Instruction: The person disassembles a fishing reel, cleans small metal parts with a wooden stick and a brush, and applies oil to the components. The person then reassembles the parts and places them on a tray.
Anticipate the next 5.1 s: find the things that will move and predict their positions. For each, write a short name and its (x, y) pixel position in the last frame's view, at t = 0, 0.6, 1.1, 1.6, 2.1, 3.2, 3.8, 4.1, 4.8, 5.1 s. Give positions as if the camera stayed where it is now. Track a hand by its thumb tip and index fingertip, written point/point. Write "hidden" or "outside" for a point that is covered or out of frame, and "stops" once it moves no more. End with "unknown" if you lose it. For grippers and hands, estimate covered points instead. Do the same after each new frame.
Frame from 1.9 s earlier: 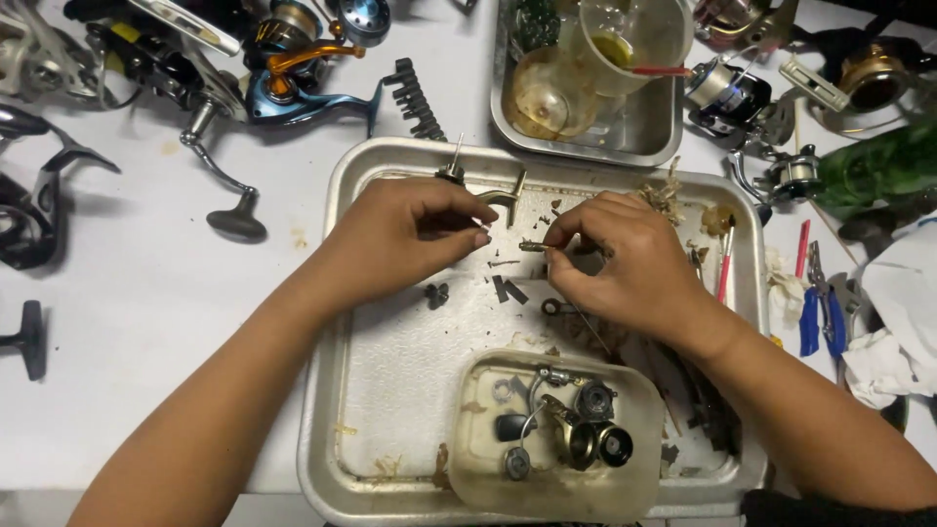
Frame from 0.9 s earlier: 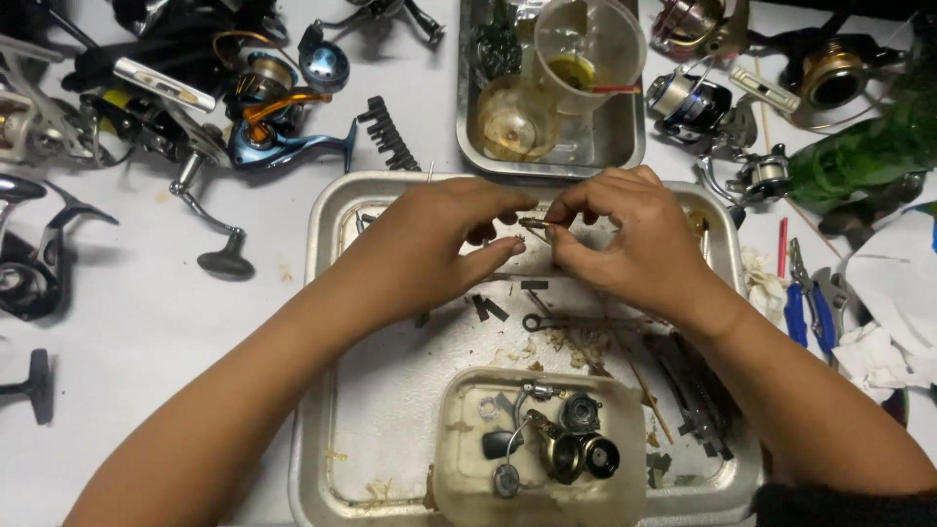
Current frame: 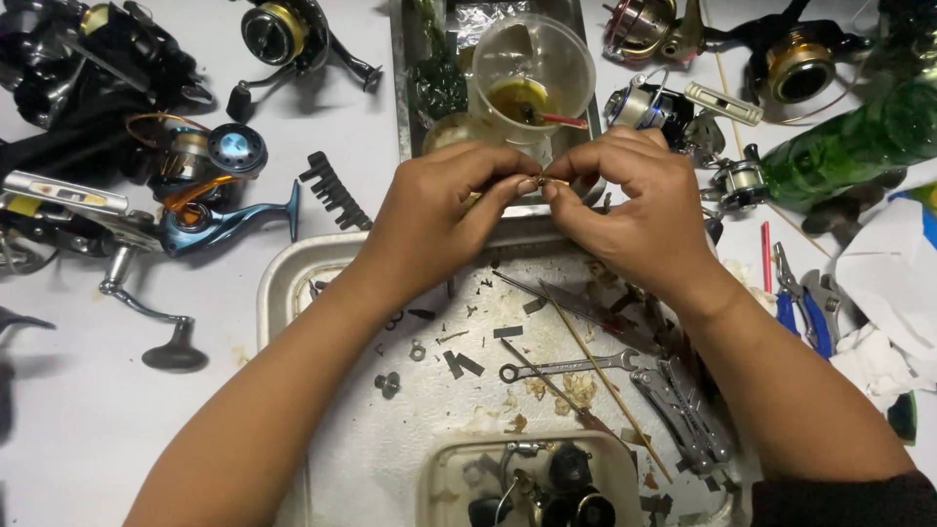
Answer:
small brass pinion gear shaft: (539, 180) (540, 190) (546, 196) (542, 193) (542, 195) (547, 195) (540, 201) (541, 208) (542, 197) (495, 145)
left hand: (526, 182)/(535, 168) (521, 194)/(523, 177) (525, 200)/(527, 193) (520, 196)/(530, 204) (522, 199)/(537, 208) (527, 202)/(529, 199) (524, 206)/(524, 203) (524, 204)/(521, 222) (526, 203)/(530, 192) (482, 158)/(480, 139)
right hand: (543, 181)/(550, 177) (543, 202)/(550, 189) (543, 200)/(555, 199) (559, 201)/(562, 189) (558, 201)/(564, 192) (552, 206)/(562, 180) (534, 206)/(539, 193) (536, 212)/(542, 204) (540, 206)/(549, 197) (572, 136)/(612, 66)

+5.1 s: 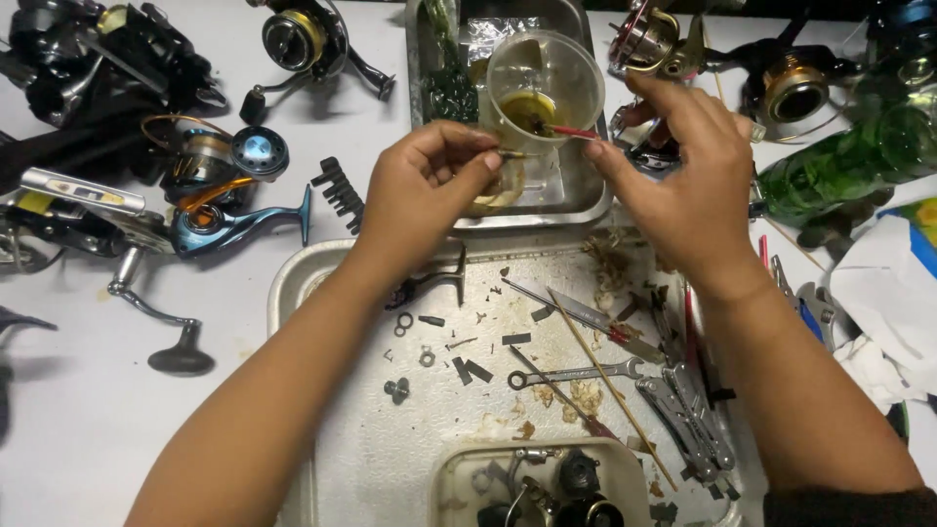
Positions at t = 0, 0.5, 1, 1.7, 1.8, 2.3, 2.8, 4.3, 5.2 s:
small brass pinion gear shaft: (511, 154) (485, 136) (474, 135) (470, 128) (473, 130) (481, 136) (486, 141) (493, 147) (492, 148)
red-handled paintbrush: (570, 130) (576, 100) (585, 89) (616, 76) (622, 71) (588, 130) (588, 138) (578, 164) (577, 170)
left hand: (498, 166)/(496, 148) (476, 146)/(477, 118) (463, 135)/(471, 112) (477, 154)/(475, 105) (480, 159)/(478, 106) (489, 170)/(482, 113) (493, 172)/(491, 118) (499, 175)/(501, 124) (500, 175)/(499, 126)
right hand: (586, 146)/(625, 81) (552, 111)/(563, 104) (576, 89)/(587, 85) (610, 83)/(604, 75) (638, 64)/(633, 64) (593, 135)/(620, 125) (596, 145)/(626, 136) (571, 169)/(592, 166) (574, 181)/(596, 173)

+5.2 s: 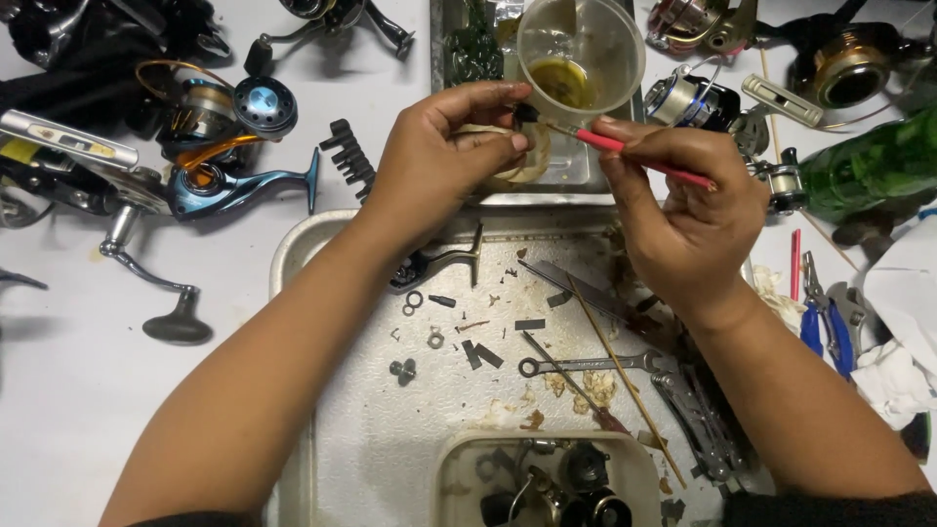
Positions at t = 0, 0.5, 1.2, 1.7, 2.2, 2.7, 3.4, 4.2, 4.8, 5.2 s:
red-handled paintbrush: (618, 146) (616, 145) (618, 149) (650, 136) (641, 146) (645, 144) (649, 141) (631, 156) (657, 139) (637, 164)
left hand: (525, 150)/(528, 94) (529, 152)/(528, 95) (526, 152)/(528, 99) (521, 139)/(526, 93) (511, 119)/(526, 86) (498, 112)/(521, 89) (519, 124)/(529, 105) (519, 125)/(521, 113) stops
right hand: (609, 159)/(637, 151) (608, 155)/(632, 146) (610, 158)/(636, 148) (647, 137)/(682, 133) (640, 152)/(674, 144) (645, 148)/(675, 144) (648, 143)/(686, 139) (631, 161)/(658, 160) (650, 149)/(682, 151) (633, 174)/(655, 170)

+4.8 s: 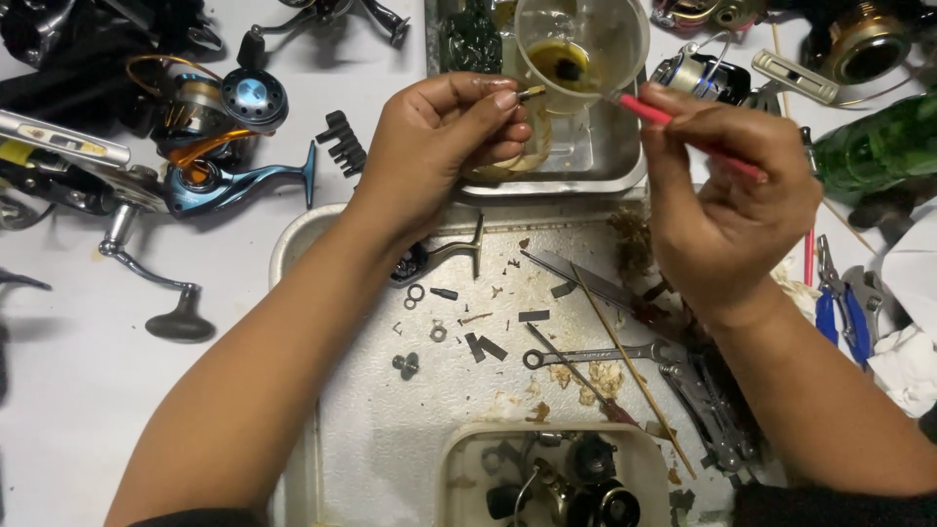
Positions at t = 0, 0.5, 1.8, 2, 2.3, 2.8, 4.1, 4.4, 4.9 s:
small brass pinion gear shaft: (529, 92) (526, 97) (526, 109) (517, 96) hidden hidden (555, 134) (558, 142) (558, 154)
red-handled paintbrush: (659, 119) (637, 146) (832, 77) (924, 112) (719, 323) hidden (691, 352) stops
small dark sandpaper strip: (533, 315) (533, 315) (533, 315) (533, 315) (533, 315) (533, 315) (566, 131) (570, 140) (567, 153)
left hand: (513, 107)/(517, 94) (512, 112)/(518, 93) (517, 115)/(518, 103) (503, 102)/(517, 88) (510, 99)/(491, 121) (521, 109)/(503, 115) (548, 159)/(552, 127) (547, 162)/(554, 133) (552, 173)/(553, 142)
right hand: (653, 131)/(687, 132) (636, 157)/(658, 152) (783, 49)/(857, 44) (852, 104)/(909, 70) (715, 340)/(703, 329) (606, 331)/(606, 316) (568, 136)/(571, 124) (589, 128)/(583, 146) (571, 163)/(567, 142)

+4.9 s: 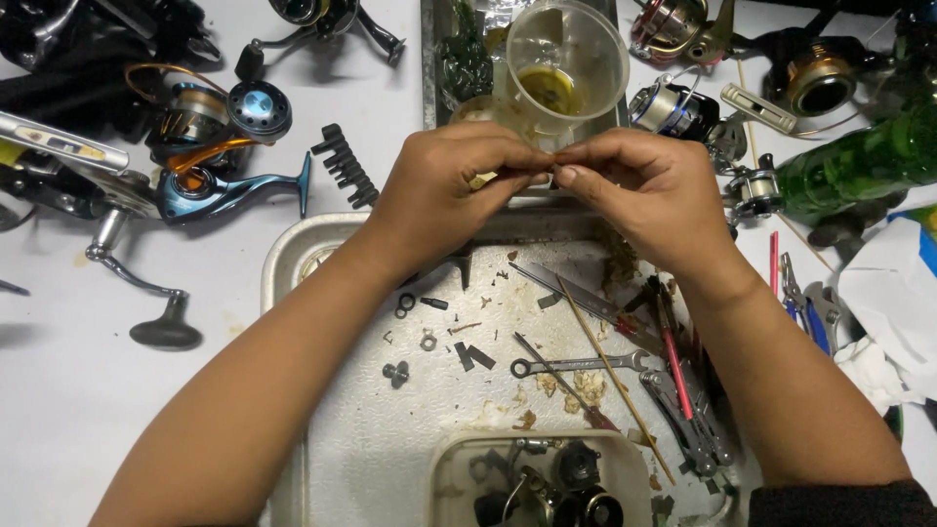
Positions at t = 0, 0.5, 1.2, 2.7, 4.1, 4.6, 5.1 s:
small brass pinion gear shaft: (550, 170) (552, 175) (558, 189) (541, 162) hidden hidden hidden
small dark sandpaper strip: (558, 170) (558, 174) (563, 189) (508, 329) (550, 321) stops
left hand: (545, 188)/(546, 159) (549, 190)/(551, 165) (527, 191)/(545, 176) (526, 168)/(521, 162) (513, 164)/(440, 203) (490, 151)/(460, 181) (483, 158)/(436, 184)
right hand: (562, 179)/(558, 159) (553, 186)/(558, 171) (559, 190)/(571, 186) (507, 344)/(500, 324) (684, 320)/(688, 313) (646, 460)/(658, 436) (651, 435)/(654, 430)

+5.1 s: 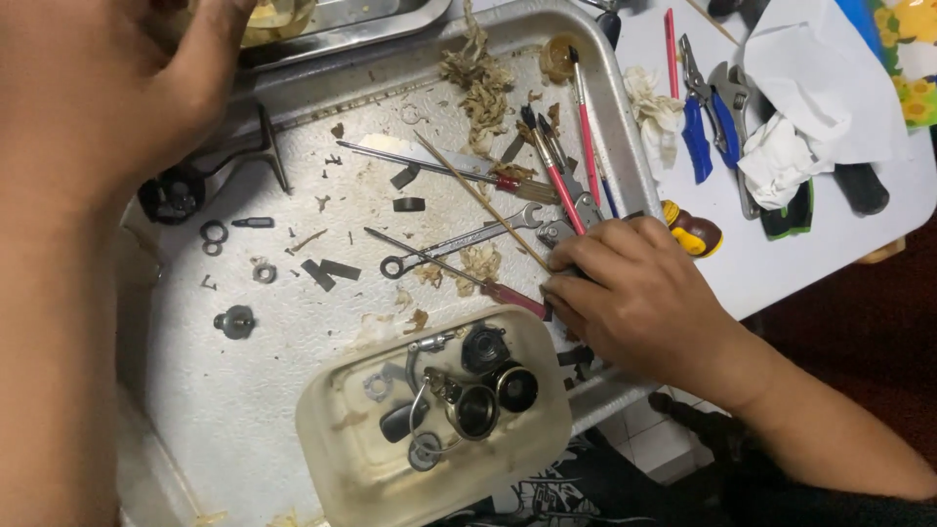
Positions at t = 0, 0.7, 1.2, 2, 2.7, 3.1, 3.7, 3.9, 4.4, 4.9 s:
small dark sandpaper strip: (408, 203) (408, 203) (408, 203) (408, 203) (408, 203) (408, 203) (408, 203) (408, 203) (408, 203) (366, 20)
left hand: outside/(174, 53) outside outside outside outside outside outside/(213, 13) outside/(229, 4) outside outside
right hand: (550, 296)/(553, 289) (567, 182)/(554, 134) (568, 155)/(558, 161) (741, 158)/(720, 175) (634, 224)/(633, 200) (597, 286)/(599, 268) (555, 311)/(559, 285) (562, 320)/(567, 305) (436, 224)/(428, 186) (367, 34)/(360, 35)

